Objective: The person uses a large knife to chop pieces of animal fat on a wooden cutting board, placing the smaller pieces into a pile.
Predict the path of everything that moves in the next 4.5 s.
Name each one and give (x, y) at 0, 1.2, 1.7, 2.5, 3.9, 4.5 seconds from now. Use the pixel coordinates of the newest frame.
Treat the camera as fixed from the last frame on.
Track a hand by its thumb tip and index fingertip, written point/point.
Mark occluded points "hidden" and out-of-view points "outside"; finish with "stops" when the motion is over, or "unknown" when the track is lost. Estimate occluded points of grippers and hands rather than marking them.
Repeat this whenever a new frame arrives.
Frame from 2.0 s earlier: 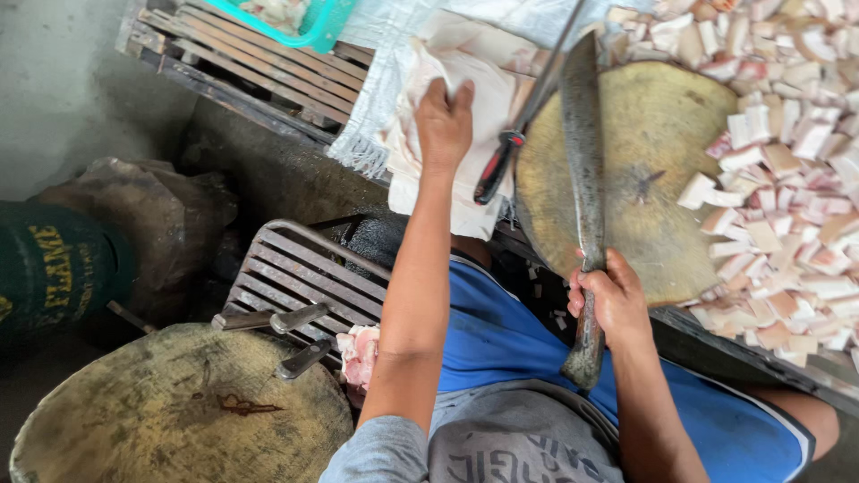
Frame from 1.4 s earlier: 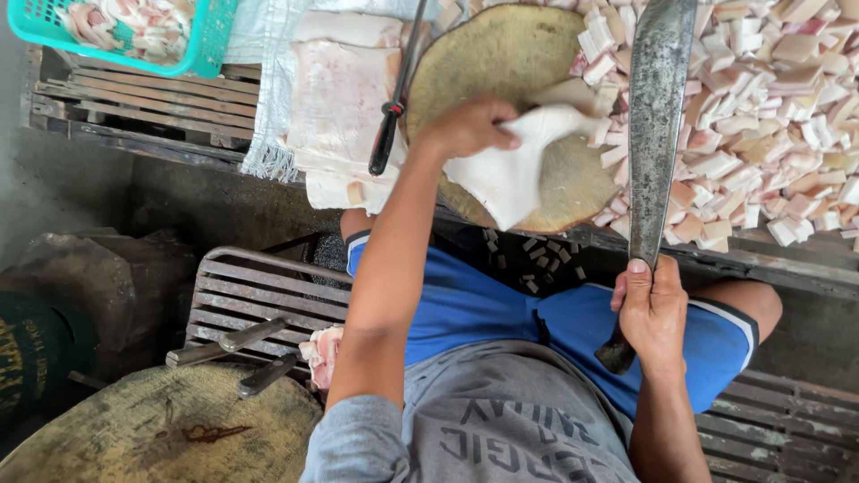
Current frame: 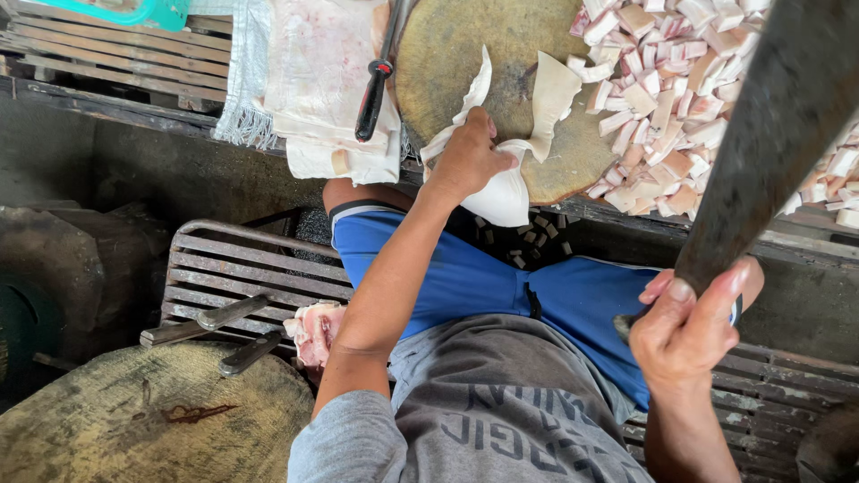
large machete knife: (752, 168) (649, 190) (617, 163) (581, 185) (617, 187) (629, 194)
white sheet of pork fat: (497, 168) (490, 101) stops
ragged strip of pork fat: (552, 97) (601, 103) (608, 124) stops
left hand: (514, 161)/(490, 133) (559, 98)/(558, 72) (540, 182)/(551, 161) (539, 187)/(540, 168) (533, 181)/(535, 150) (531, 110)/(548, 96)
right hand: (679, 283)/(734, 266) (649, 277)/(673, 238) (625, 267)/(647, 222) (609, 282)/(616, 232) (639, 289)/(655, 250) (639, 280)/(656, 234)

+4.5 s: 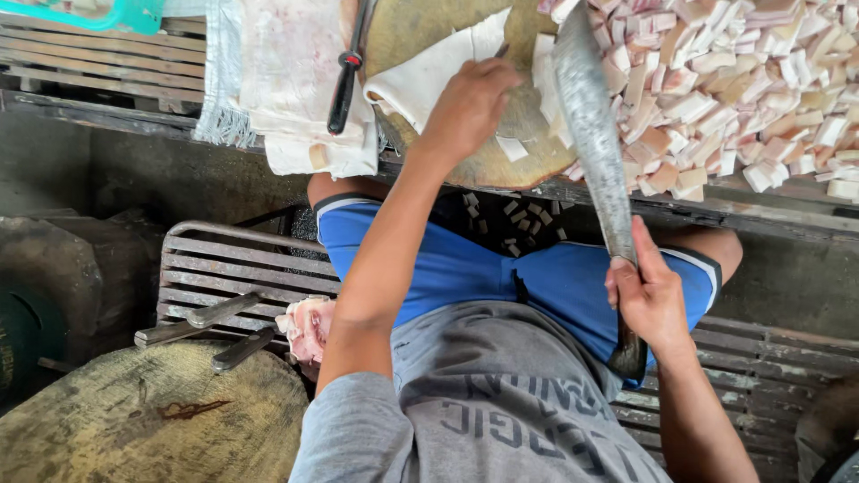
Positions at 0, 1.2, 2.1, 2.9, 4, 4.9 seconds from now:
large machete knife: (605, 181) (597, 168) (547, 179) (614, 140) (613, 163) (662, 70)
ragged strip of pork fat: (548, 81) (513, 35) (503, 180) (521, 162) (545, 151) hidden
left hand: (504, 101)/(519, 85) (471, 29)/(450, 48) (481, 183)/(475, 168) (491, 167)/(491, 160) (543, 192)/(512, 128) (592, 205)/(576, 151)
right hand: (618, 266)/(634, 220) (621, 255)/(630, 210) (585, 265)/(586, 222) (630, 254)/(649, 212) (619, 255)/(642, 211) (611, 143)/(653, 109)

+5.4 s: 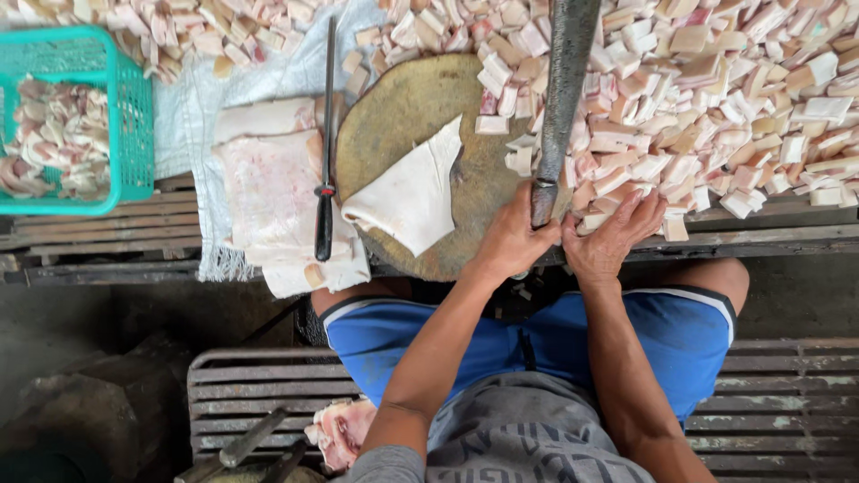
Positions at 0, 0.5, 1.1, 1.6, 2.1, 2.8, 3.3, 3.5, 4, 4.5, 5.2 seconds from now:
large machete knife: (561, 107) (641, 39) outside (679, 2) (625, 33) (652, 7) outside (683, 12) (656, 61) (614, 150) (551, 200)
white sheet of pork fat: (412, 196) (412, 196) (412, 196) (412, 196) (412, 196) (412, 196) (412, 196) (412, 196) (412, 196) (412, 196) (446, 206)
pile of chopped fat pieces: (685, 114) (720, 76) (741, 39) (729, 70) (720, 73) (732, 42) (728, 47) (737, 39) (657, 103) stops
left hand: (556, 221)/(538, 185) (606, 146)/(597, 90) (683, 66)/(670, 21) (670, 93)/(659, 63) (607, 126)/(600, 86) (599, 122)/(602, 85) (657, 83)/(654, 48) (640, 118)/(635, 76) (633, 165)/(617, 118) (490, 200)/(447, 160) (427, 224)/(420, 212)
right hand: (571, 212)/(637, 190) (602, 116)/(662, 92) outside (734, 16)/outside (550, 227)/(574, 176) (573, 152)/(595, 110) (661, 41)/(677, 15) (680, 41)/(689, 23) (703, 18)/(670, 31) (600, 213)/(602, 191) (576, 270)/(571, 251)

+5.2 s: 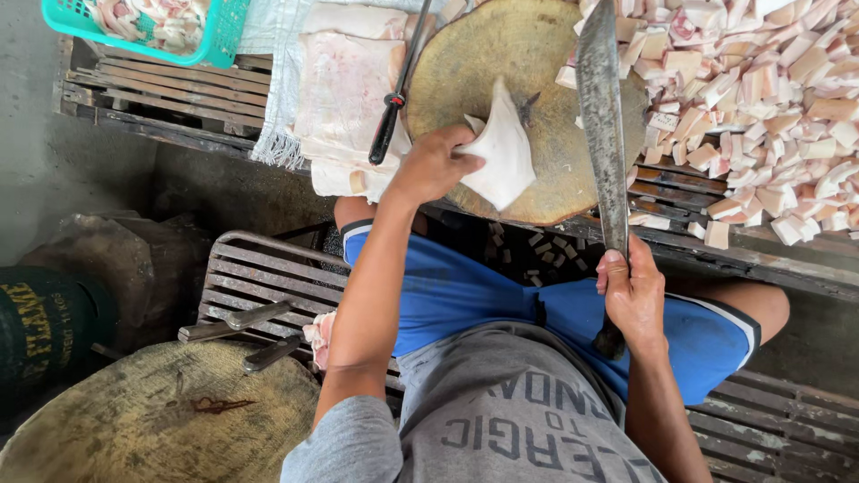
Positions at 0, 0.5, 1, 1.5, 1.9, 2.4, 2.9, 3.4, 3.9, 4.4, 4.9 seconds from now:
large machete knife: (609, 174) (673, 173) (583, 190) (554, 173) (549, 214) (571, 208) (534, 207) (581, 203) (523, 211) (514, 214) (653, 198)
white sheet of pork fat: (499, 154) (572, 88) (567, 122) (552, 121) (553, 122) (567, 113) (563, 119) (567, 117) (556, 121) (560, 118) (563, 117)
left hand: (478, 164)/(474, 151) (529, 71)/(535, 67) (475, 202)/(468, 172) (432, 218)/(425, 214) (424, 211)/(423, 210) (469, 205)/(473, 197) (445, 217)/(443, 195) (497, 193)/(505, 165) (453, 202)/(450, 194) (457, 201)/(453, 195) (513, 185)/(493, 139)
right hand: (611, 251)/(612, 231) (651, 257)/(650, 242) (608, 278)/(624, 238) (599, 286)/(606, 252) (596, 302)/(589, 262) (595, 290)/(605, 249) (578, 301)/(579, 269) (603, 290)/(615, 249) (577, 301)/(575, 266) (563, 301)/(562, 267) (645, 297)/(674, 254)

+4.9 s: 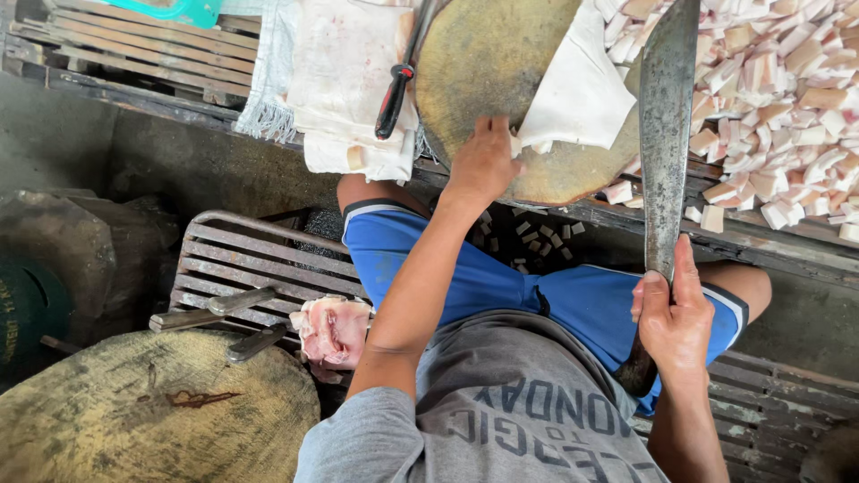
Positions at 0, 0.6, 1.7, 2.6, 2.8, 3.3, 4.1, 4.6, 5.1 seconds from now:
large machete knife: (664, 181) (655, 190) (641, 174) (770, 251) (567, 177) (637, 175) (768, 163) (615, 164) (666, 146)
white sheet of pork fat: (577, 97) (594, 94) (533, 150) (521, 142) (509, 148) (533, 166) (526, 162) (519, 162) (518, 162)
left hand: (523, 166)/(504, 118) (589, 94)/(571, 84) (528, 176)/(506, 160) (519, 171)/(493, 165) (519, 176)/(503, 157) (509, 176)/(524, 164) (490, 169)/(493, 151) stops
right hand: (652, 278)/(682, 237) (645, 281)/(673, 245) (642, 268)/(666, 226) (680, 265)/(727, 246) (586, 266)/(594, 220) (639, 262)/(663, 220) (667, 269)/(706, 243) (621, 269)/(643, 230) (661, 276)/(698, 242)

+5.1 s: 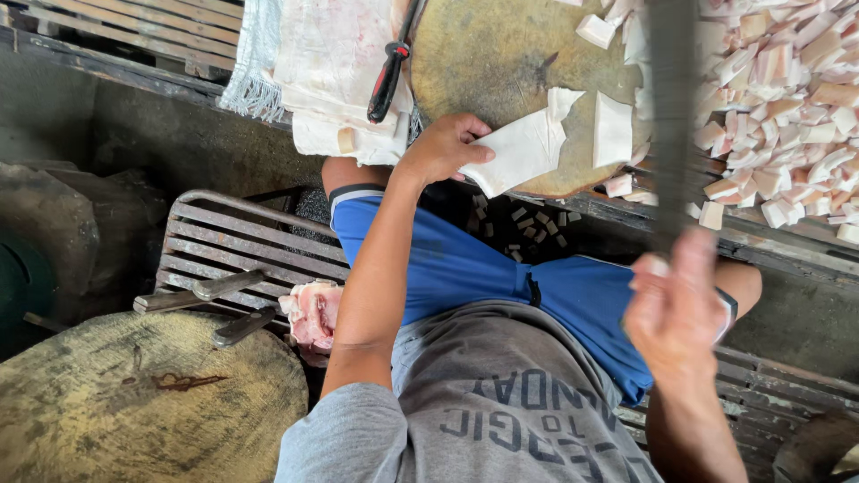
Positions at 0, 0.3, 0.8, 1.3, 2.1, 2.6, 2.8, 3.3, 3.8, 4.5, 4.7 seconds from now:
large machete knife: (672, 141) (562, 179) (560, 164) (778, 228) (530, 176) (558, 161) (590, 146) (551, 165) (539, 185) (646, 168) (629, 194)
white sheet of pork fat: (517, 152) (508, 158) (517, 147) (518, 148) (501, 155) (497, 170) (505, 168) (499, 175) (497, 184) (523, 168) (523, 168)
small rectangular slice of fat: hidden hidden hidden hidden (525, 139) (525, 139) (525, 139) (525, 139) (525, 139) (552, 137) (551, 124)
left hand: (491, 155)/(489, 139) (488, 157)/(487, 138) (487, 133)/(479, 112) (471, 145)/(473, 121) (476, 144)/(473, 138) (475, 186)/(470, 188) (499, 194)/(491, 195) (500, 196)/(495, 197) (505, 195)/(501, 196) (544, 120)/(544, 101) (536, 114)/(529, 102)
right hand: (659, 274)/(700, 242) (592, 262)/(598, 225) (584, 257)/(592, 217) (649, 273)/(702, 251) (570, 260)/(571, 222) (577, 248)/(589, 207) (602, 267)/(623, 228) (591, 274)/(597, 233) (575, 271)/(583, 228) (633, 261)/(662, 218) (625, 282)/(650, 242)

